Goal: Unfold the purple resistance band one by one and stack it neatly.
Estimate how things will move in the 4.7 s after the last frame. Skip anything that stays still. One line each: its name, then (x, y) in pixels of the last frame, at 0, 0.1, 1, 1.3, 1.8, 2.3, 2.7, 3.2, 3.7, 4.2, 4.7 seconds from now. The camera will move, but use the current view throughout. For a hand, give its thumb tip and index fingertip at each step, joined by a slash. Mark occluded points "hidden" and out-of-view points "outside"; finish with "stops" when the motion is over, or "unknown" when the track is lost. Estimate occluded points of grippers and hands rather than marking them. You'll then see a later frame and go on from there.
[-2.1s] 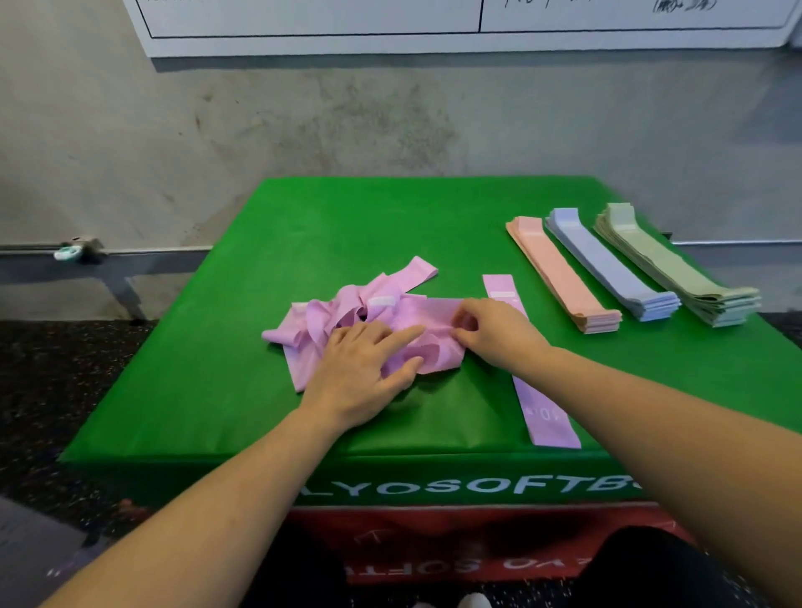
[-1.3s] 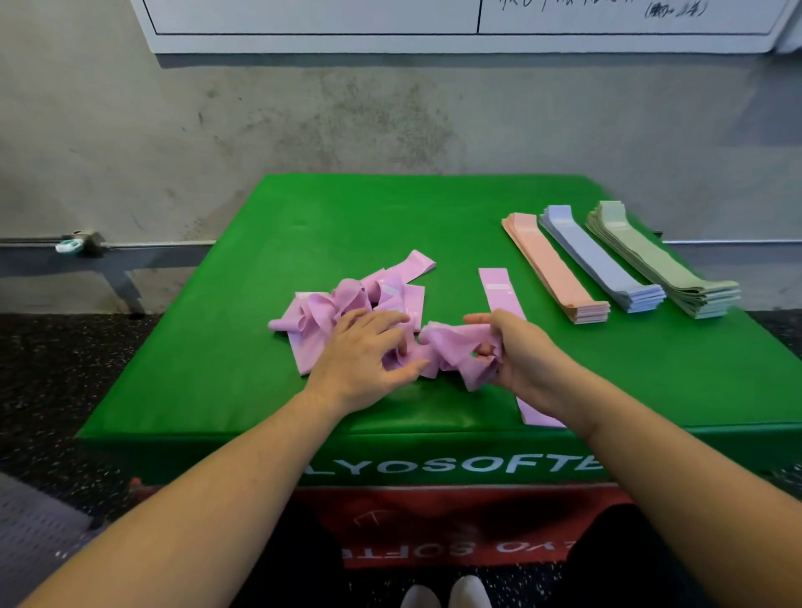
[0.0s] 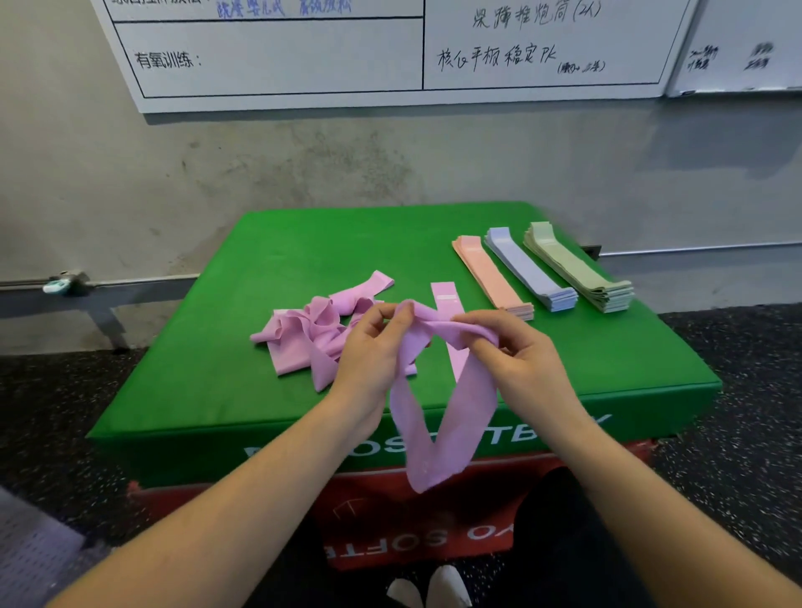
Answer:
purple resistance band: (451, 395) (452, 397) (457, 439) (483, 450) (476, 442) (476, 444) (459, 432) (488, 420) (478, 335) (466, 320) (472, 313)
left hand: (410, 307)/(416, 317) (404, 312)/(410, 320) (425, 363)/(428, 373) (468, 391)/(445, 398) (473, 369)/(481, 348) (479, 356)/(488, 352) (460, 343)/(458, 352) (474, 331)/(479, 330) (446, 258)/(452, 261) (428, 233)/(427, 235) (445, 248)/(446, 252)
right hand: (466, 339)/(451, 325) (467, 352)/(449, 331) (472, 370)/(467, 378) (477, 357)/(475, 362) (479, 356)/(472, 361) (467, 352)/(475, 325) (475, 350)/(468, 344) (481, 318)/(476, 317) (477, 383)/(471, 380) (483, 394)/(492, 352) (476, 381)/(472, 380)

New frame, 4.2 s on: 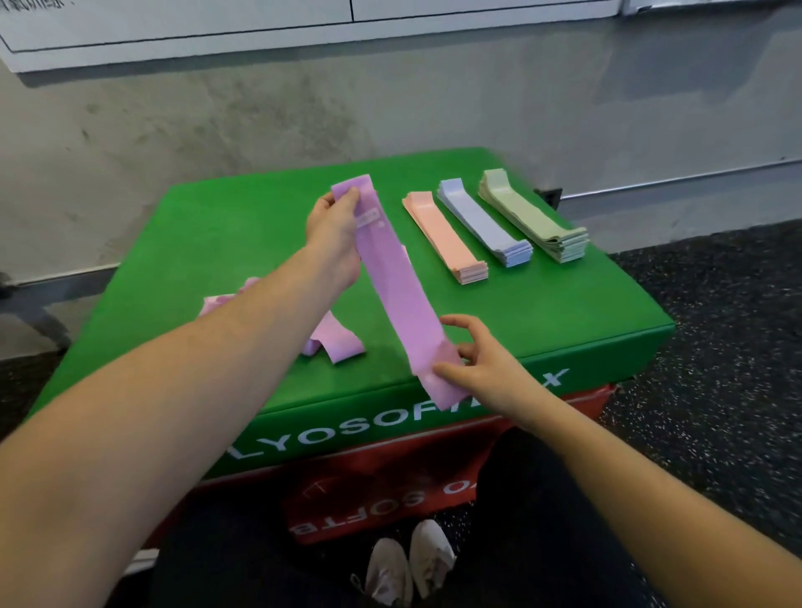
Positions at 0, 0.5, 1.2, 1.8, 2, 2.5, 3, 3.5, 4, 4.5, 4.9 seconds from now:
purple resistance band: (401, 295) (415, 278) (417, 284) (422, 290) (422, 290) (415, 289) (369, 301) stops
purple resistance band: (336, 338) (336, 338) (336, 338) (336, 338) (336, 338) (336, 338) (336, 338) (329, 336) (343, 321) (330, 344) (366, 332)
left hand: (360, 195)/(360, 198) (388, 210)/(390, 213) (392, 237)/(390, 234) (388, 248)/(387, 236) (393, 246)/(390, 234) (364, 261)/(368, 255) (309, 317)/(310, 307) (304, 329)/(298, 312) (313, 339)/(313, 325) (320, 355)/(315, 324) (330, 360)/(317, 328)
right hand: (432, 368)/(440, 321) (426, 353)/(424, 351) (429, 367)/(422, 359) (430, 370)/(428, 364) (431, 368)/(425, 362) (427, 364)/(424, 360) (346, 333)/(357, 324) (329, 326)/(335, 343) (363, 291)/(366, 292) (340, 349)/(353, 336) (363, 329)/(374, 334)

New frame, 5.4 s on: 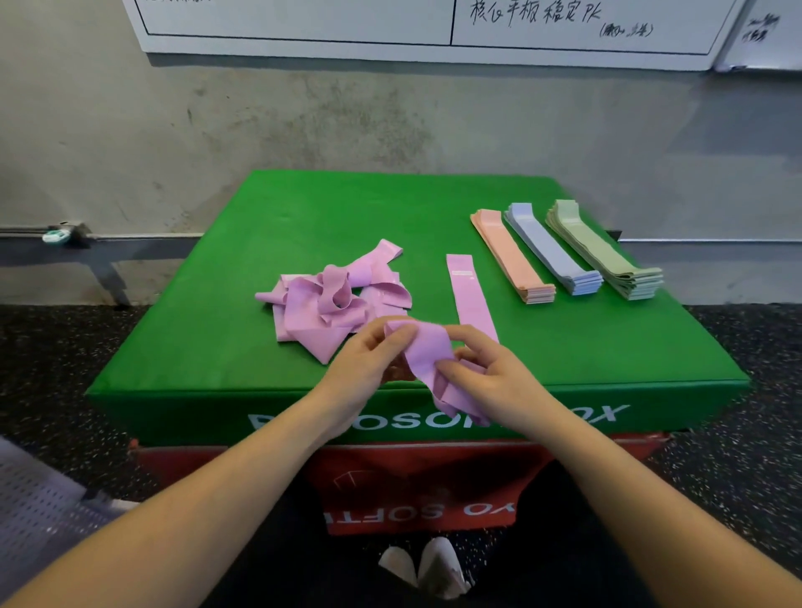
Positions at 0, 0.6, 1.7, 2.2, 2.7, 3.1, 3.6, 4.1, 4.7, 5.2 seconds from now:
purple resistance band: (435, 362) (442, 383) (489, 403) (468, 381) (463, 376) (479, 368) (467, 377) (457, 385) (471, 371) (483, 326)
left hand: (418, 325)/(426, 336) (442, 365)/(426, 338) (449, 352)/(451, 329) (462, 306)/(461, 282) (457, 322)/(467, 295) (464, 372)/(469, 353) (408, 314)/(447, 307) (454, 315)/(485, 297) (488, 298)/(507, 306) (461, 232)/(476, 239)
right hand: (440, 359)/(427, 337) (464, 369)/(441, 363) (522, 352)/(503, 355) (484, 355)/(484, 335) (494, 341)/(503, 336) (535, 306)/(544, 297) (485, 397)/(511, 393) (482, 325)/(475, 319) (504, 300)/(495, 293) (491, 355)/(484, 366)

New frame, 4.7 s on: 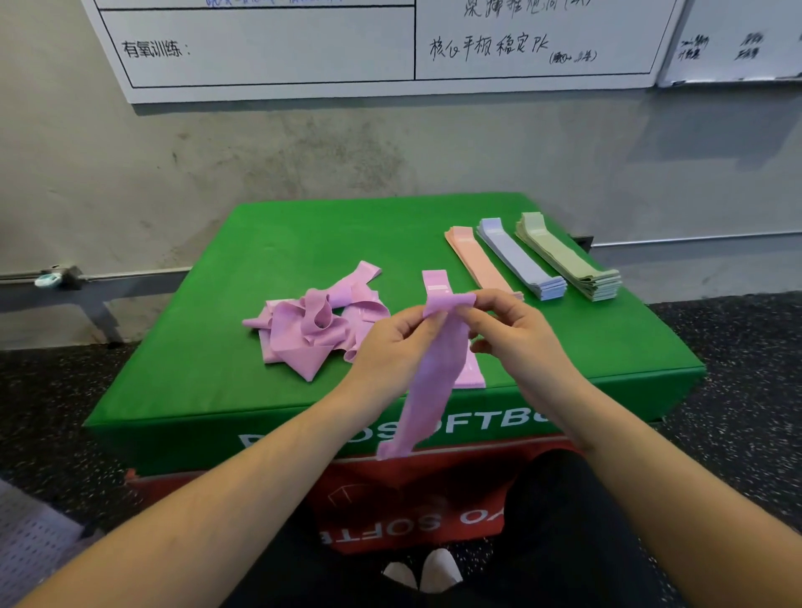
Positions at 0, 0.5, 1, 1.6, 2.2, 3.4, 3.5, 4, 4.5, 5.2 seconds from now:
purple resistance band: (432, 375) (443, 334) (447, 325) (444, 315) (449, 331) (445, 334) (447, 334) (445, 318) stops
purple resistance band: hidden hidden hidden (368, 347) (368, 347) (368, 347) (368, 347) (368, 347) (364, 347) (394, 327)
left hand: (444, 308)/(462, 314) (420, 251)/(434, 257) (417, 244)/(416, 237) (421, 251)/(414, 239) (438, 258)/(441, 254) (427, 265)/(430, 259) (425, 268)/(430, 265) (359, 314)/(356, 301) (344, 330)/(348, 325) (354, 339)/(355, 311)
right hand: (460, 309)/(452, 303) (457, 360)/(451, 371) (474, 370)/(469, 350) (477, 366)/(467, 361) (475, 369)/(472, 364) (470, 383)/(466, 367) (472, 376)/(469, 361) (440, 336)/(436, 327) (353, 342)/(370, 333) (412, 313)/(421, 308)

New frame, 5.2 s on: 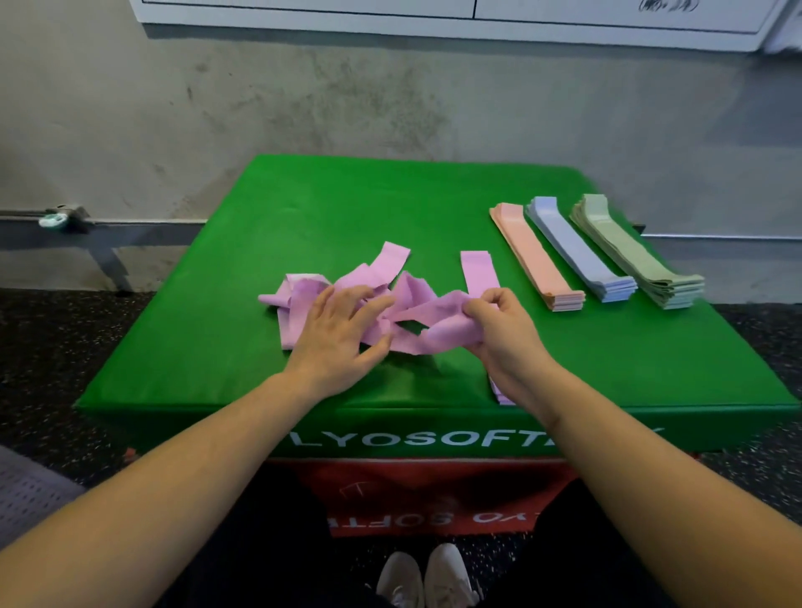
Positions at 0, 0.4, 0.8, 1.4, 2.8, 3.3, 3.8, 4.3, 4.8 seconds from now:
purple resistance band: (441, 326) (444, 335) (426, 351) (451, 331) (551, 379) (539, 402) (519, 421) (513, 450) (580, 442)
left hand: (390, 334)/(392, 299) (417, 369)/(419, 305) (407, 359)/(405, 336) (428, 329)/(432, 312) (474, 310)/(470, 294) (474, 319)/(483, 331) (458, 321)/(449, 334) (462, 282)/(488, 316) (590, 337)/(599, 293)
right hand: (462, 309)/(475, 306) (467, 291)/(450, 289) (449, 356)/(464, 358) (458, 343)/(460, 360) (602, 301)/(560, 260) (581, 315)/(567, 317) (589, 362)/(551, 318) (559, 302)/(534, 317) (588, 265)/(548, 269)

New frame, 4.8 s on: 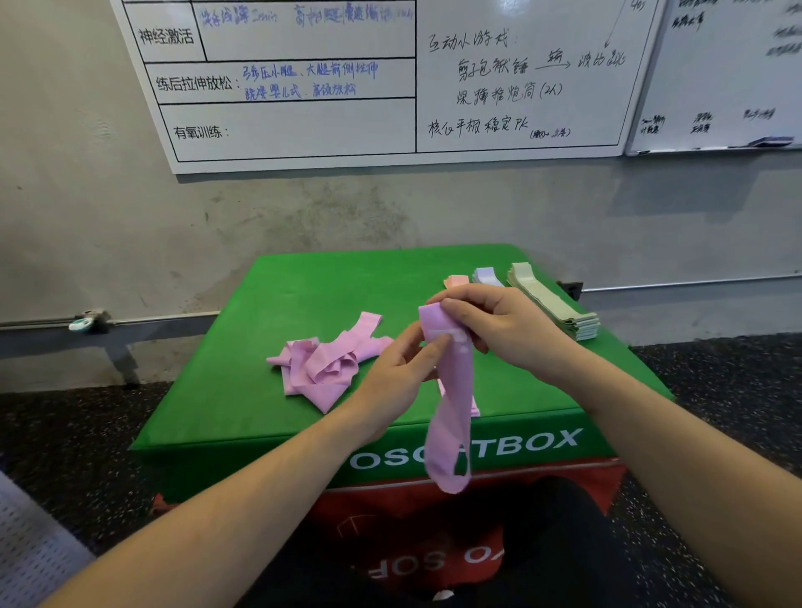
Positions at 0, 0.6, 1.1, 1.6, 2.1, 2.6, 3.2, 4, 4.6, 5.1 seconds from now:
purple resistance band: (451, 392) (444, 377) (409, 364) (404, 369) (415, 375) (432, 372) (451, 349) (445, 361) (449, 367) (447, 369)
left hand: (450, 337)/(456, 316) (418, 308)/(434, 312) (369, 301)/(374, 297) (351, 324)/(357, 320) (358, 335)/(362, 329) (380, 327)/(381, 324) (410, 306)/(416, 301) (430, 315)/(427, 308) (442, 316)/(439, 302) (455, 316)/(436, 306)
right hand: (448, 302)/(430, 307) (431, 389)/(459, 362) (470, 419)/(468, 421) (486, 413)/(469, 408) (485, 432)/(472, 414) (497, 430)/(486, 403) (501, 405)/(498, 389) (457, 415)/(453, 407) stops

